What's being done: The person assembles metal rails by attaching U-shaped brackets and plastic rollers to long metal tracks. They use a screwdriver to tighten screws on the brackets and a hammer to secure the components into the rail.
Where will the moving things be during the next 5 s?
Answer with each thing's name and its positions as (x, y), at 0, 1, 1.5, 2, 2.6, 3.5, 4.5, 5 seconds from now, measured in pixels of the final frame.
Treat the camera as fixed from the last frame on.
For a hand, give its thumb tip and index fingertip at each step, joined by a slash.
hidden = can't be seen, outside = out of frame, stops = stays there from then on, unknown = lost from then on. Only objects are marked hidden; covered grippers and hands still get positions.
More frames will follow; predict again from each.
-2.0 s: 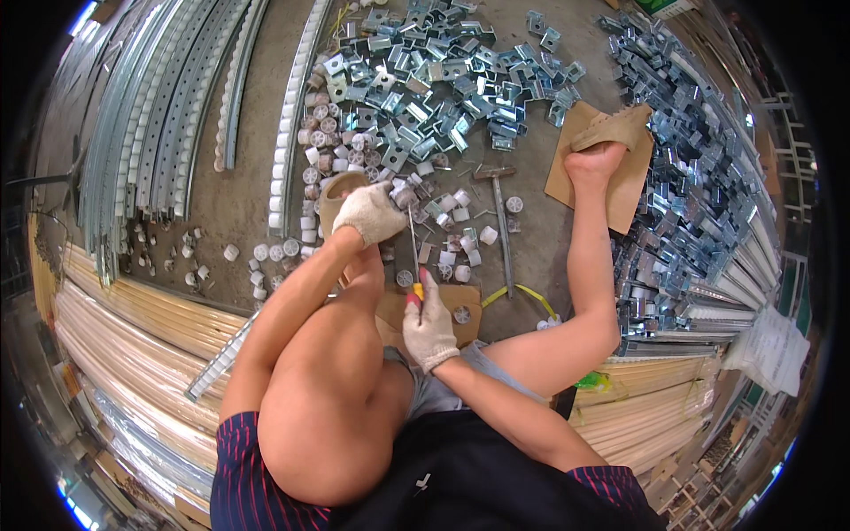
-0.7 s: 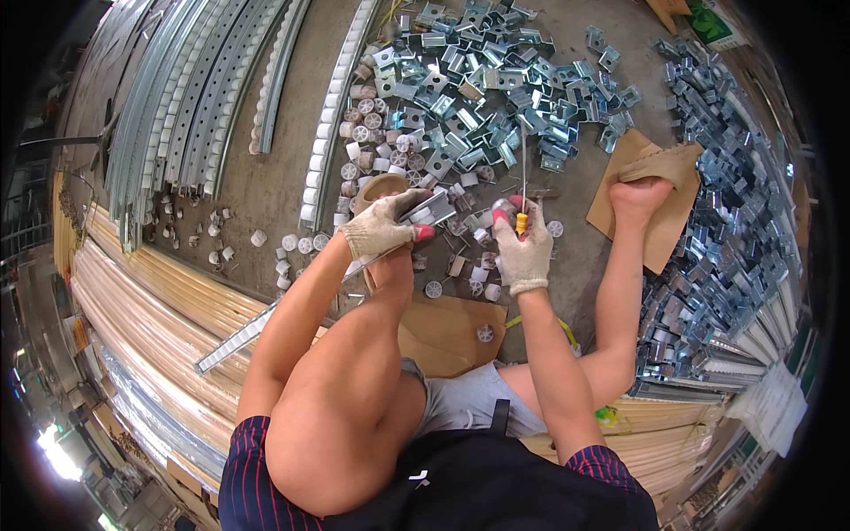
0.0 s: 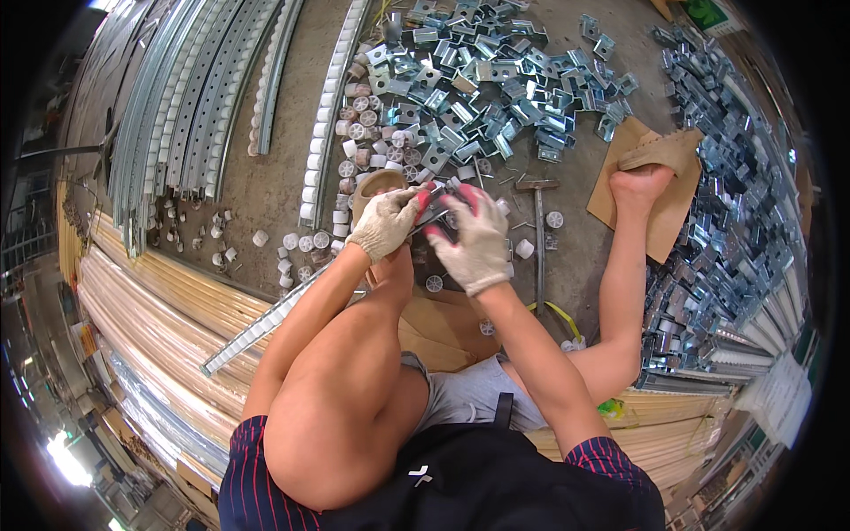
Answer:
metal rail with white rollers: (316, 281) (310, 286) (314, 283) (331, 269) (347, 255) (352, 251) (349, 248) (345, 242)
screwdriver with yellow and black handle: (481, 192) (486, 200) (490, 209) (488, 212) (479, 236) (509, 245) (500, 229) (511, 247)
white plastic roller: hidden hidden hidden (436, 213) (461, 202) (465, 193) (460, 191) (457, 185)
left hand: (419, 202)/(428, 191) (423, 214)/(427, 189) (422, 199)/(424, 191) (437, 230)/(426, 195) (455, 225)/(436, 197) (458, 213)/(435, 195) stops
right hand: (438, 232)/(451, 200) (441, 221)/(437, 208) (447, 222)/(440, 208) (490, 236)/(509, 220) (470, 266)/(491, 239) (528, 269)/(524, 244) (507, 242)/(512, 231) (521, 272)/(518, 246)

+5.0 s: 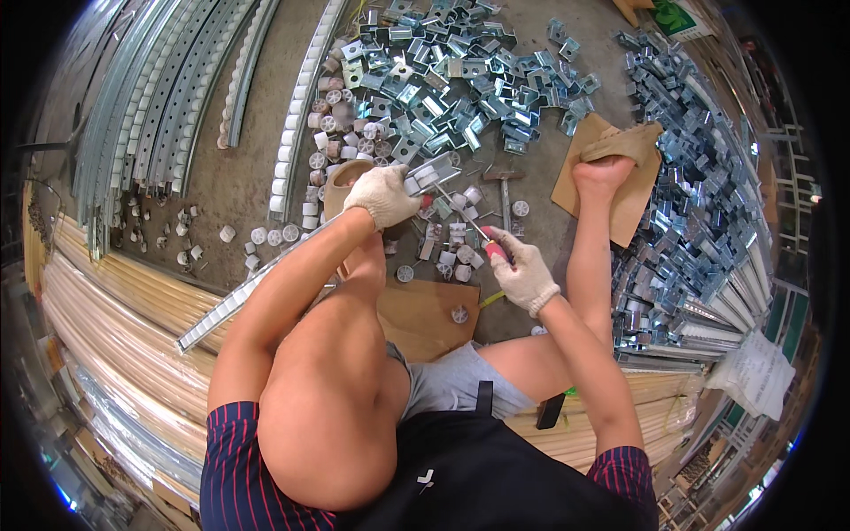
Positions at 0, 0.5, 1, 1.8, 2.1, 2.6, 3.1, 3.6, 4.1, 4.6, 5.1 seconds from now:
screwdriver with yellow and black handle: (481, 232) (484, 217) (484, 203) (484, 218) (482, 212) (497, 210) (477, 192) (478, 194) (497, 179) (472, 189) (454, 198)
white plastic roller: (426, 175) (430, 183) (431, 184) (426, 178) (422, 176) (424, 178) (426, 180) (422, 180) (427, 186) (426, 198) (431, 192)
right hand: (492, 256)/(488, 231) (497, 231)/(502, 227) (494, 213)/(504, 214) (495, 232)/(489, 216) (500, 234)/(488, 211) (506, 223)/(500, 206) (497, 212)/(501, 205) (491, 211)/(496, 204) (511, 191)/(512, 173) (485, 197)/(497, 190) (484, 212)/(484, 206)

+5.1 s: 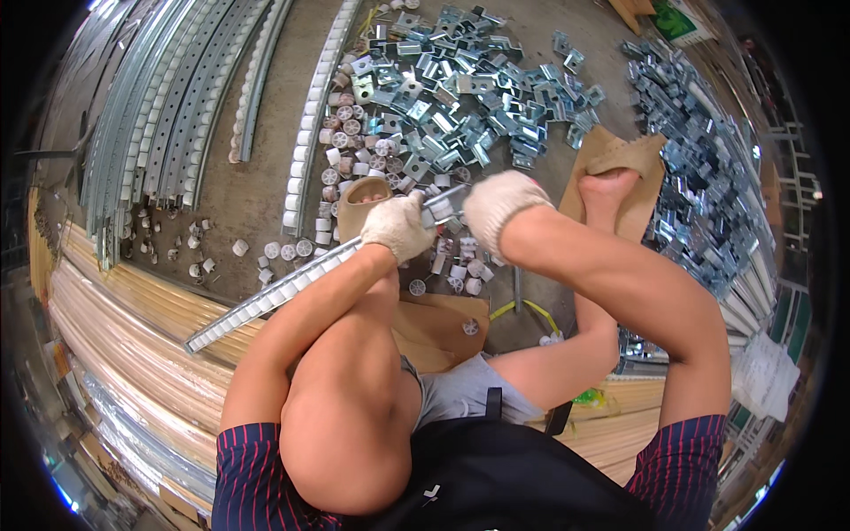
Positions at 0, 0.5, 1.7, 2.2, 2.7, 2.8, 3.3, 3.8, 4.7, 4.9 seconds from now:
screwdriver with yellow and black handle: (465, 215) (463, 233) (458, 285) (479, 277) (467, 260) (461, 240) (446, 262) (445, 278) (460, 261) (499, 263)
left hand: (436, 228)/(418, 210) (437, 227)/(418, 211) (430, 228)/(413, 209) (438, 230)/(415, 209) (440, 229)/(417, 209) (438, 229)/(416, 210) (438, 226)/(419, 209) (433, 226)/(416, 209) (431, 231)/(414, 202) (425, 226)/(438, 191)
right hand: (494, 229)/(494, 223) (495, 271)/(489, 267) (449, 306)/(443, 305) (479, 292)/(485, 291) (476, 281)/(485, 280) (477, 278)/(486, 276) (443, 275)/(455, 278) (436, 299)/(446, 289) (461, 277)/(456, 272) (494, 281)/(490, 279)

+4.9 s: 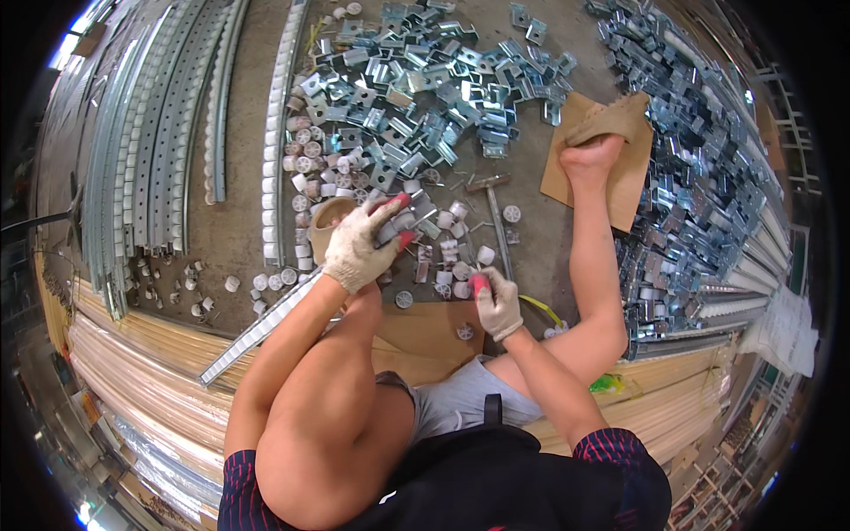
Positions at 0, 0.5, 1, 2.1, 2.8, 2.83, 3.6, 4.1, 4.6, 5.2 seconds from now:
metal rail with white rollers: (309, 285) (334, 268) (329, 320) (304, 301) (310, 296) (310, 297) (312, 294) (313, 295) (304, 288) (308, 283)
screwdriver with yellow and black handle: (475, 267) (541, 240) (505, 236) (505, 236) (505, 236) (505, 236) (505, 236) (505, 236) (526, 246) (444, 271)
white plastic roller: hidden hidden hidden (404, 237) (401, 237) (401, 238) (418, 228) (420, 228) hidden hidden
left hand: (397, 238)/(404, 199) (400, 235)/(418, 209) (409, 233)/(417, 213) (394, 253)/(376, 229) (396, 257)/(376, 231) (395, 257)/(375, 231) (396, 259)/(371, 237) (396, 262)/(373, 237) (395, 252)/(371, 218) (395, 235)/(388, 218)
right hand: (482, 281)/(478, 279) (534, 251)/(538, 246) (487, 263)/(497, 238) (412, 236)/(439, 224) (410, 221)/(430, 228) (411, 221)/(432, 229) (413, 252)/(430, 222) (475, 218)/(474, 207) (526, 262)/(539, 251) (488, 289)/(476, 258)

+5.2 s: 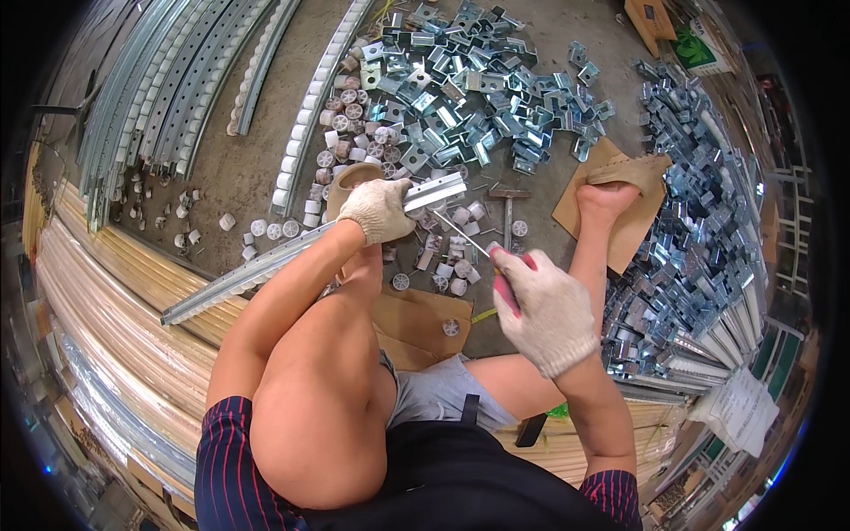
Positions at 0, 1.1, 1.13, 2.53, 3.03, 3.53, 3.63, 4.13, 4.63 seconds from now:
metal rail with white rollers: (312, 240) (311, 236) (312, 236) (299, 242) (300, 252) (301, 254) (302, 252) (305, 254) (308, 239)
screwdriver with yellow and black handle: (486, 254) (449, 200) (452, 201) (519, 223) (487, 200) (487, 205) (487, 198) (471, 218) (520, 236)
white plastic roller: hidden hidden hidden (434, 196) (424, 212) (426, 216) (425, 214) (428, 218) (437, 198)
left hand: (413, 217)/(409, 199) (414, 212)/(406, 191) (414, 211)/(406, 189) (407, 222)/(406, 189) (404, 234)/(404, 207) (407, 237)/(405, 209) (408, 237)/(407, 208) (411, 242)/(404, 215) (425, 222)/(409, 192)
right hand: (505, 285)/(502, 254) (493, 223)/(489, 215) (497, 222)/(493, 214) (539, 243)/(535, 224) (495, 215)/(494, 201) (509, 217)/(503, 205) (508, 209)/(505, 199) (483, 227)/(489, 215) (525, 259)/(525, 240)

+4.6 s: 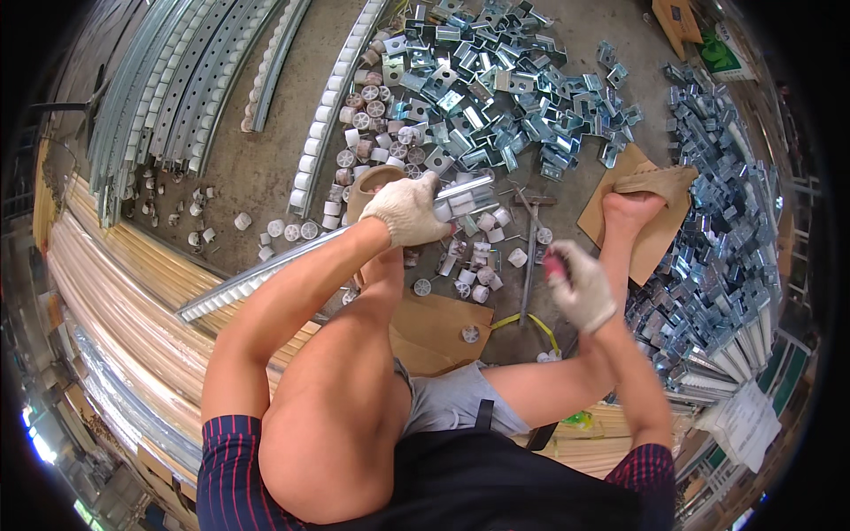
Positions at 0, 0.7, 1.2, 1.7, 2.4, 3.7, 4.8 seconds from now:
metal rail with white rollers: (325, 243) (374, 267) (375, 272) (369, 260) (366, 249) (366, 249) (393, 255)
screwdriver with yellow and black handle: (546, 248) (498, 244) (474, 215) (446, 241) (519, 255) (541, 272) (541, 272)
white plastic roller: (461, 203) (455, 176) (458, 181) (367, 123) hidden hidden hidden
white plastic roller: hidden hidden hidden hidden (346, 137) (462, 220) (463, 167)
left hand: (448, 228)/(431, 195) (451, 203)/(422, 187) (454, 205)/(423, 187) (449, 209)/(427, 187) (358, 139)/(341, 133) (456, 227)/(455, 203) (434, 173)/(433, 165)
right hand: (549, 270)/(550, 250) (505, 273)/(495, 246) (465, 264)/(475, 255) (440, 255)/(456, 228) (510, 278)/(522, 261) (469, 232)/(463, 203) (477, 165)/(456, 151)

